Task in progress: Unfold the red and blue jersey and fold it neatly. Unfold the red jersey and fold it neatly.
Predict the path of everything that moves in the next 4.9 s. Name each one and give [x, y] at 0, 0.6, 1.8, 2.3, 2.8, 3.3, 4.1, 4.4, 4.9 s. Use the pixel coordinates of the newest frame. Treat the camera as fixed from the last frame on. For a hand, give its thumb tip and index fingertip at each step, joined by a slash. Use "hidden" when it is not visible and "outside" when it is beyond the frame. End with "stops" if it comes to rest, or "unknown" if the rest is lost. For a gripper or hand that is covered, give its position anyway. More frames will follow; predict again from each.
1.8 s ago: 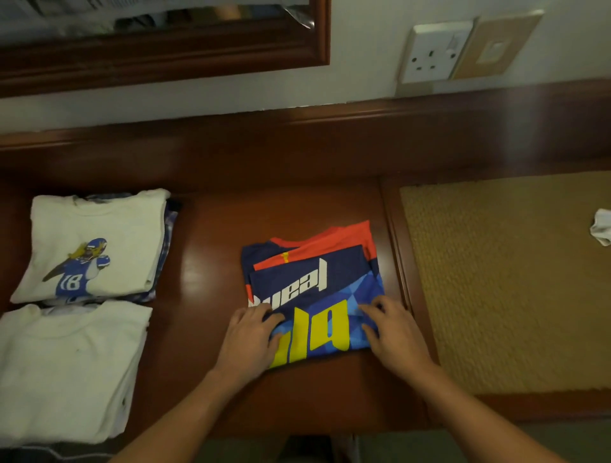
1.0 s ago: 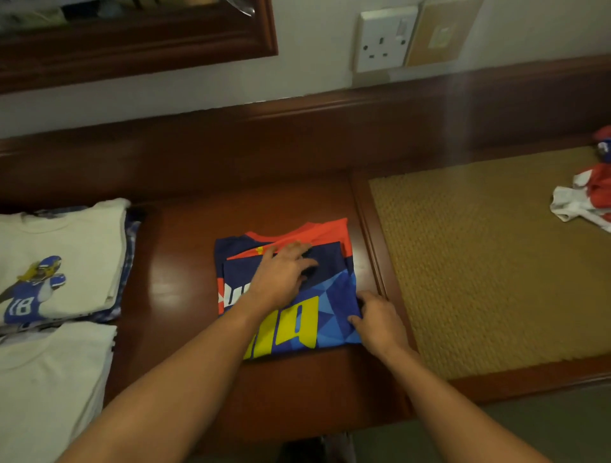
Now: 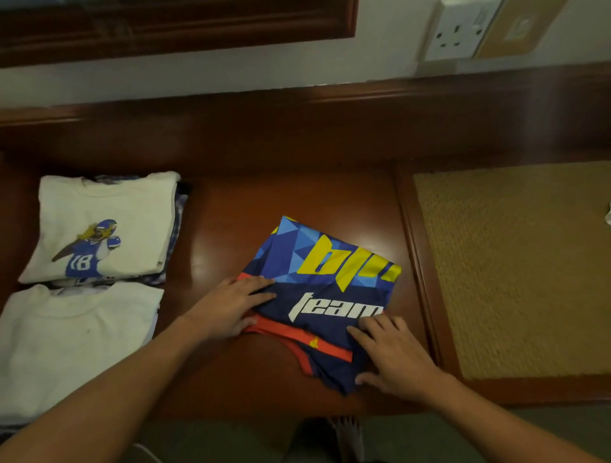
red and blue jersey with flag design: [320, 299] [306, 323] [324, 334] [314, 336] [157, 344] [98, 339] [112, 335] [105, 317] [105, 317]
left hand: [255, 322]/[274, 294] [252, 350]/[253, 350] [273, 296]/[263, 291] [250, 324]/[245, 323] [1, 367]/outside outside [37, 348]/[40, 312] [96, 316]/[98, 277] [439, 387]/[406, 306]
right hand: [357, 380]/[353, 332] [372, 350]/[360, 341] [373, 283]/[392, 291] [351, 305]/[360, 305] [167, 329]/[171, 327] [76, 321]/[101, 308] [86, 338]/[118, 296] [142, 320]/[183, 272] [578, 448]/outside

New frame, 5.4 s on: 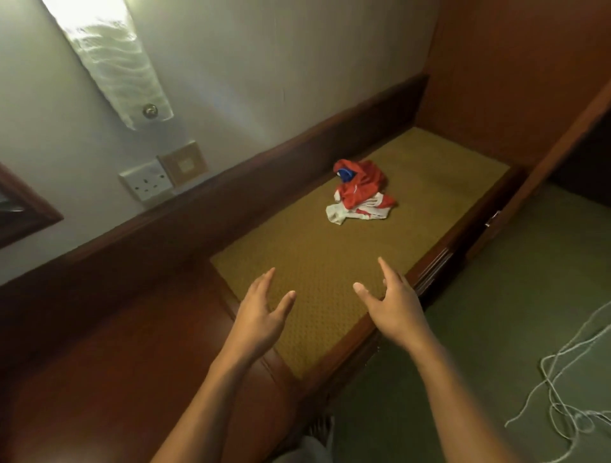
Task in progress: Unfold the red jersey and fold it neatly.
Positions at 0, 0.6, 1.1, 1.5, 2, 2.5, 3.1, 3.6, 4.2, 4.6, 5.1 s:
red Harapan jersey with one white sleeve: [360, 191] [360, 191] [362, 191] [355, 183] [318, 237] [282, 297] [291, 271] [232, 265] outside outside outside
left hand: [294, 291]/[272, 265] [359, 202]/[353, 193] [362, 205]/[358, 202] [328, 198]/[332, 205] [258, 289]/[269, 304] [264, 397]/[256, 366] [207, 311]/[195, 306] [59, 292]/[39, 298] unknown
right hand: [356, 283]/[381, 253] [400, 203]/[405, 190] [386, 218]/[383, 211] [395, 200]/[395, 188] [352, 265]/[352, 263] [305, 337]/[302, 335] [329, 243]/[327, 248] [290, 168]/[289, 169] [66, 193]/[90, 201] unknown

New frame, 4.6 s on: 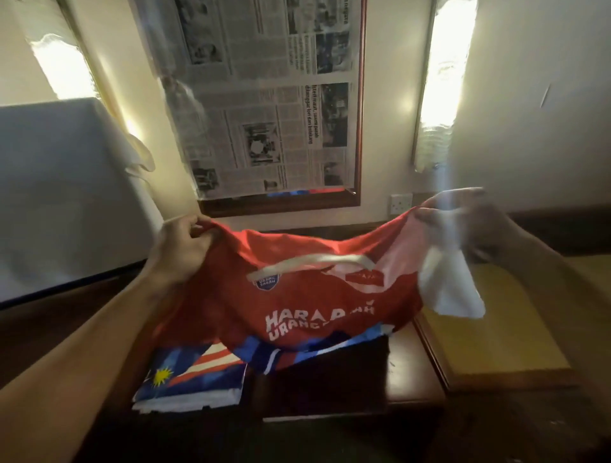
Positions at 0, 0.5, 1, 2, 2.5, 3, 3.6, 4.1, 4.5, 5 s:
red Harapan jersey with one white sleeve: [310, 301] [301, 367] [285, 350] [277, 320] [309, 378] [306, 442] [335, 409] [358, 325] [361, 311] [361, 321]
left hand: [218, 229]/[218, 231] [311, 310]/[309, 293] [294, 279]/[298, 272] [178, 241]/[170, 234] [140, 277]/[141, 266] [156, 332]/[158, 325] [225, 340]/[224, 337] [274, 269]/[275, 268] [286, 258]/[287, 256] [323, 302]/[323, 295]
right hand: [412, 217]/[417, 217] [322, 291]/[310, 288] [310, 263]/[309, 254] [399, 211]/[425, 213] [471, 275]/[477, 272] [488, 344]/[482, 340] [448, 327]/[446, 326] [428, 257]/[430, 257] [410, 251]/[411, 249] [385, 299]/[383, 290]

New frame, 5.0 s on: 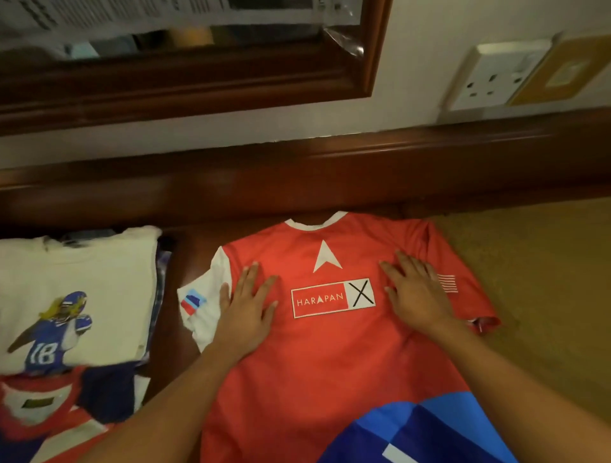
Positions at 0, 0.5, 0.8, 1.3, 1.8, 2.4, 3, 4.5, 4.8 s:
red Harapan jersey with one white sleeve: [342, 353] [345, 345] [348, 345] [355, 339] [355, 340] [357, 342] [360, 344] [315, 353] [311, 353]
left hand: [273, 301]/[274, 278] [306, 264]/[304, 233] [313, 264]/[308, 231] [335, 256]/[328, 225] [333, 262]/[330, 233] [326, 280]/[319, 248] [329, 278]/[323, 246] [200, 327]/[198, 328] [182, 320]/[182, 320]
right hand: [390, 288]/[387, 264] [415, 273]/[412, 247] [483, 263]/[485, 257] [483, 274]/[488, 264] [516, 275]/[522, 275] [515, 283]/[524, 290] [520, 295]/[533, 275] [182, 261]/[186, 268] [186, 258]/[191, 262]

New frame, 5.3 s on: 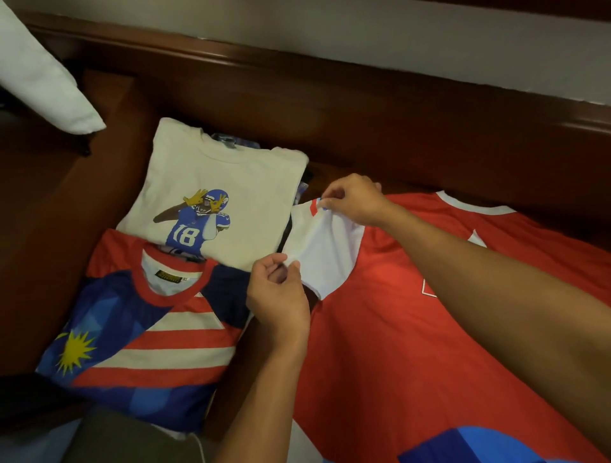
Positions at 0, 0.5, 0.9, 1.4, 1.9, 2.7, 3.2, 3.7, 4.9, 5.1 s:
red Harapan jersey with one white sleeve: [449, 344] [447, 344] [455, 342] [470, 351] [508, 347] [502, 379] [503, 420] [509, 429] [502, 384] [501, 384]
left hand: [294, 264]/[283, 256] [324, 269]/[339, 255] [343, 257]/[346, 239] [403, 259]/[391, 219] [415, 255]/[397, 213] [425, 359]/[405, 322] [381, 443]/[371, 386] outside/[363, 402] [416, 328]/[403, 288] [412, 330]/[396, 294]
right hand: [319, 199]/[323, 202] [379, 238]/[379, 216] [478, 245]/[481, 227] outside outside outside outside outside [534, 275]/[542, 244] [522, 272]/[526, 240]

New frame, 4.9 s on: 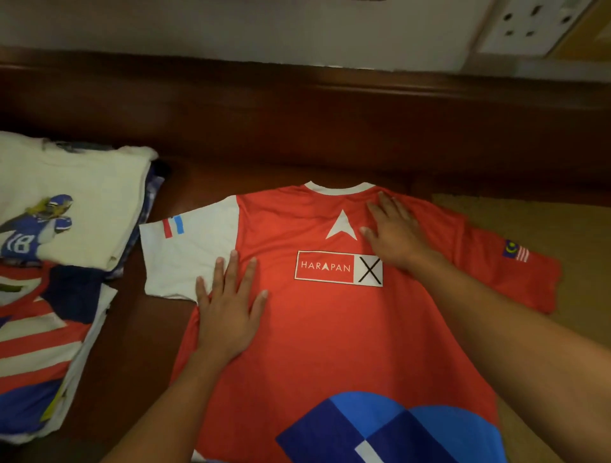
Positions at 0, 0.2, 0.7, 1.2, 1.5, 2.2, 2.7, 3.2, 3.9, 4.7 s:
red Harapan jersey with one white sleeve: [339, 325] [335, 324] [331, 322] [299, 334] [291, 334] [293, 331] [300, 341] [364, 346] [371, 342] [377, 348]
left hand: [262, 291]/[250, 257] [256, 293]/[244, 264] [171, 382]/[159, 371] [159, 454]/[148, 451] [154, 459]/[147, 451] outside outside outside outside outside
right hand: [364, 226]/[372, 198] [351, 224]/[356, 197] [245, 251]/[245, 243] [167, 283]/[180, 264] [135, 278]/[165, 255] [164, 260]/[174, 249] [186, 238]/[187, 252] [325, 258]/[321, 258] [351, 261]/[346, 257] [300, 393]/[319, 407]

